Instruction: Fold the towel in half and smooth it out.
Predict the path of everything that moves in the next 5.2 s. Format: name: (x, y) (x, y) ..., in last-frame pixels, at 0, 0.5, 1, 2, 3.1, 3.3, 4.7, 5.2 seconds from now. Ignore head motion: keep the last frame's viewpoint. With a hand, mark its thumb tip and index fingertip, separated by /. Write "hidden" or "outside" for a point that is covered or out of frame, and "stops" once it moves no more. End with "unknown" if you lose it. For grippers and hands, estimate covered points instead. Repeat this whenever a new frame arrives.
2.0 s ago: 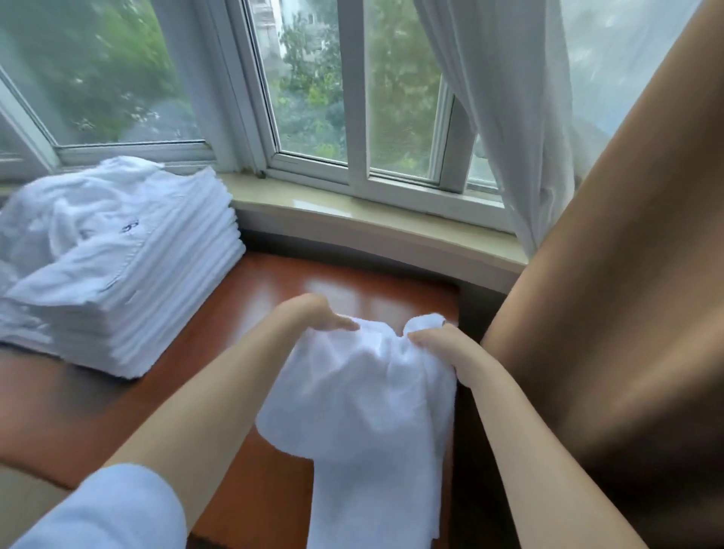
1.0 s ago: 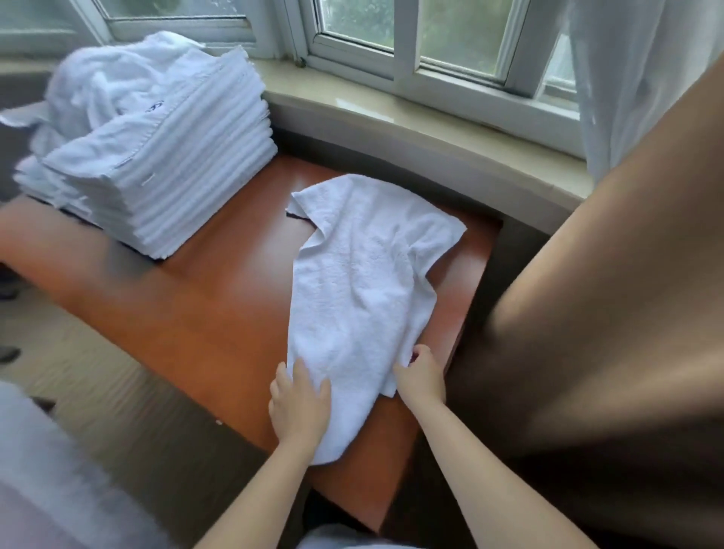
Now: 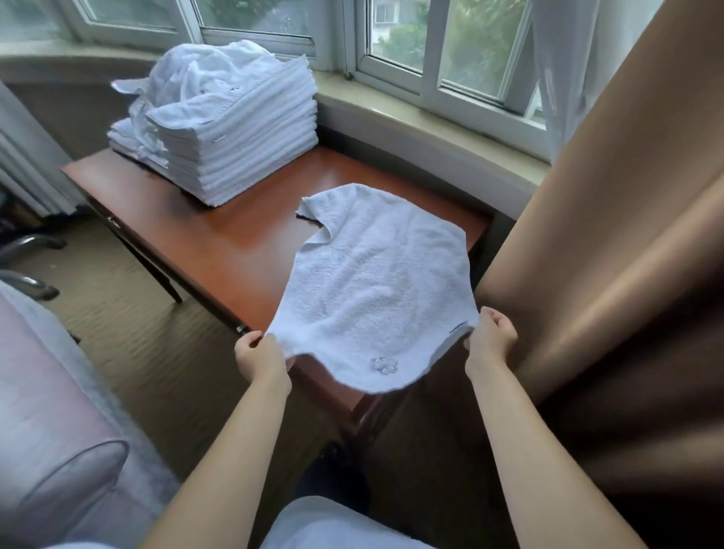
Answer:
white towel with purple flower: (379, 283) (371, 253) (374, 201) (375, 224) (361, 225) (364, 228) (355, 233) (356, 241)
left hand: (268, 342)/(264, 330) (296, 235)/(303, 231) (320, 162)/(305, 133) (308, 248)/(305, 249) (266, 128)/(266, 131) (286, 137)/(284, 141) (306, 177)/(299, 155) (323, 246)/(309, 230)
right hand: (483, 316)/(481, 310) (448, 236)/(443, 230) (439, 158)/(453, 146) (440, 251)/(447, 248) (467, 131)/(460, 133) (458, 138)/(447, 142) (399, 172)/(411, 170) (379, 242)/(394, 229)

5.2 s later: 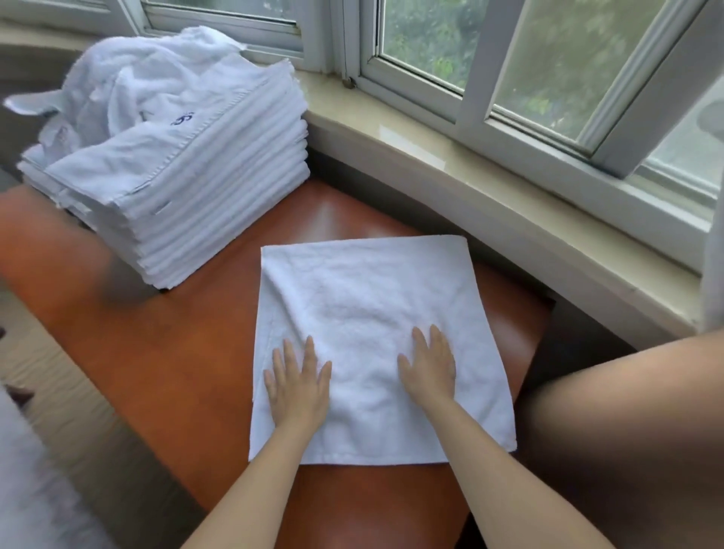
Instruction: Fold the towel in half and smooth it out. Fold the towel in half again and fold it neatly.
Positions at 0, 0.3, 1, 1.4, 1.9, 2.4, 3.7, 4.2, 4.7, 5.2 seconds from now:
white towel with purple flower: (371, 345) (370, 352) (368, 326) (372, 304) (365, 311) (356, 307) (334, 380) (329, 365) (332, 338) (331, 337)
left hand: (325, 363)/(305, 334) (280, 415)/(249, 404) (284, 317)/(288, 309) (257, 333)/(252, 341) (263, 375)/(265, 380) (245, 316)/(236, 321) (203, 463)/(207, 452) (195, 426)/(190, 413) (246, 351)/(226, 342) (346, 346)/(339, 320)
right hand: (404, 350)/(422, 324) (470, 408)/(499, 391) (480, 315)/(479, 315) (502, 306)/(495, 314) (485, 361)/(482, 360) (490, 306)/(492, 314) (477, 421)/(478, 416) (480, 385)/(487, 374) (455, 328)/(455, 322) (445, 297)/(434, 286)

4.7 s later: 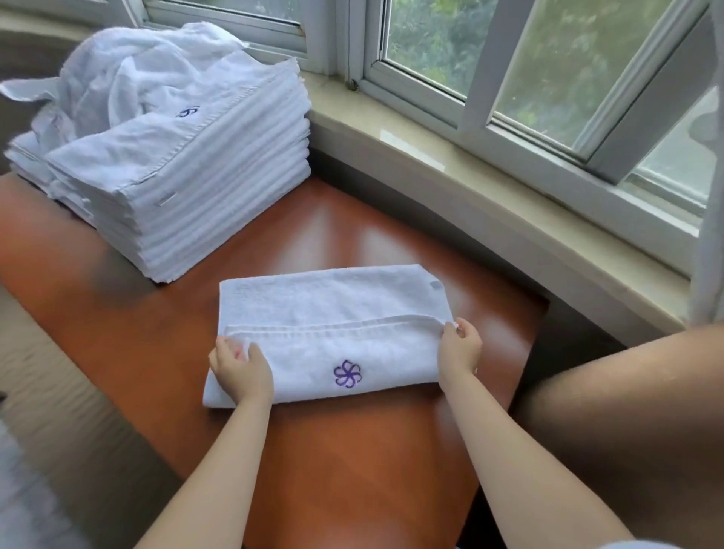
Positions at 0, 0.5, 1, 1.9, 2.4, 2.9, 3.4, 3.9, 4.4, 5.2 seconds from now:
white towel with purple flower: (334, 334) (332, 333) (332, 333) (336, 336) (337, 333) (336, 318) (331, 307) (332, 304) (331, 387) (331, 509)
left hand: (247, 346)/(227, 337) (348, 342)/(340, 317) (349, 342)/(340, 320) (256, 355)/(227, 342) (213, 325)/(218, 326) (225, 294)/(228, 301) (231, 268)/(224, 268) (231, 289)/(211, 281) (226, 398)/(204, 414) (230, 513)/(241, 478)
right hand: (455, 326)/(454, 320) (445, 295)/(433, 285) (411, 287)/(410, 289) (446, 335)/(450, 331) (453, 292)/(445, 302) (423, 273)/(427, 277) (435, 248)/(438, 269) (430, 272)/(441, 265) (434, 376)/(445, 387) (421, 476)/(414, 478)

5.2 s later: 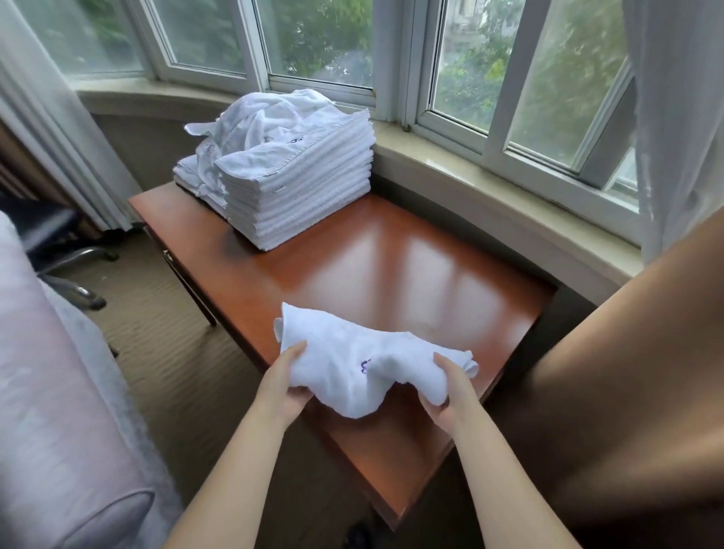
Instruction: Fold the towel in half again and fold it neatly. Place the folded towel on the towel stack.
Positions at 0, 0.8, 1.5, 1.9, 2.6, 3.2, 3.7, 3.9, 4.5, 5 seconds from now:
white towel with purple flower: (368, 362) (191, 177) (170, 86) (156, 58) (150, 20) (171, 12) (246, 87) (237, 87) (218, 90) (211, 96)
left hand: (310, 341)/(315, 335) (134, 147)/(151, 147) (153, 65)/(178, 74) (175, 60)/(195, 71) (207, 40)/(224, 44) (252, 34)/(268, 30) (317, 116)/(331, 107) (314, 120)/(326, 112) (286, 141)/(300, 142) (278, 152)/(296, 149)
right hand: (430, 354)/(426, 361) (263, 152)/(257, 157) (221, 81)/(217, 82) (213, 69)/(206, 69) (222, 39)/(214, 37) (229, 56)/(240, 52) (271, 144)/(284, 154) (258, 148)/(268, 150) (246, 165)/(241, 175) (265, 166)/(283, 168)

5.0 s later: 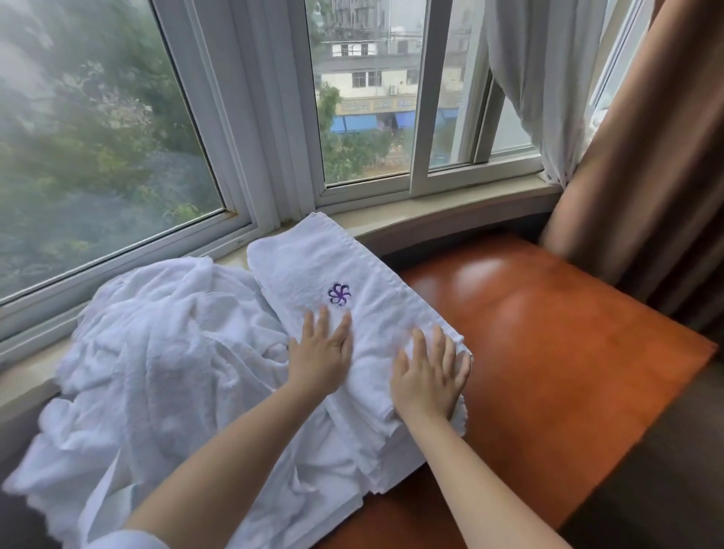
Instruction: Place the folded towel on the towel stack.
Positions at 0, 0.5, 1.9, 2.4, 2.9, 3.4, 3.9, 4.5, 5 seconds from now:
white towel with pink flower: (288, 475) (288, 475) outside (555, 528) (588, 356) (650, 317) outside (688, 237) (679, 211)
left hand: (348, 333)/(346, 310) (230, 351)/(231, 323) (80, 465)/(103, 531) unknown
right hand: (403, 348)/(415, 325) (328, 357)/(323, 345) (146, 388)/(148, 348) (559, 259)/(588, 187) (631, 256)/(650, 220) (676, 241)/(689, 219) outside/(721, 208) (660, 197)/(644, 179) (636, 185)/(626, 170)

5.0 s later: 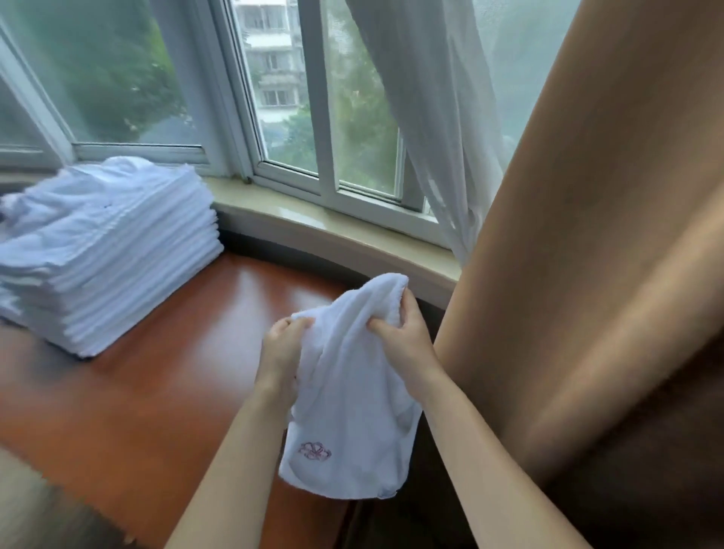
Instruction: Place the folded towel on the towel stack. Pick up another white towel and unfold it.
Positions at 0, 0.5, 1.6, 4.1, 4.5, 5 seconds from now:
white towel with pink flower: (351, 391) (363, 420) (222, 358) (255, 438) (211, 375) (260, 418)
left hand: (311, 321)/(318, 320) (289, 370)/(290, 369) (183, 419)/(186, 423) (213, 430)/(205, 435) (191, 424)/(192, 421) (240, 542)/(244, 537)
right hand: (364, 313)/(374, 283) (326, 318)/(319, 305) (276, 370)/(276, 351) (271, 407)/(272, 407) (306, 402)/(324, 397) (355, 440)/(351, 441)

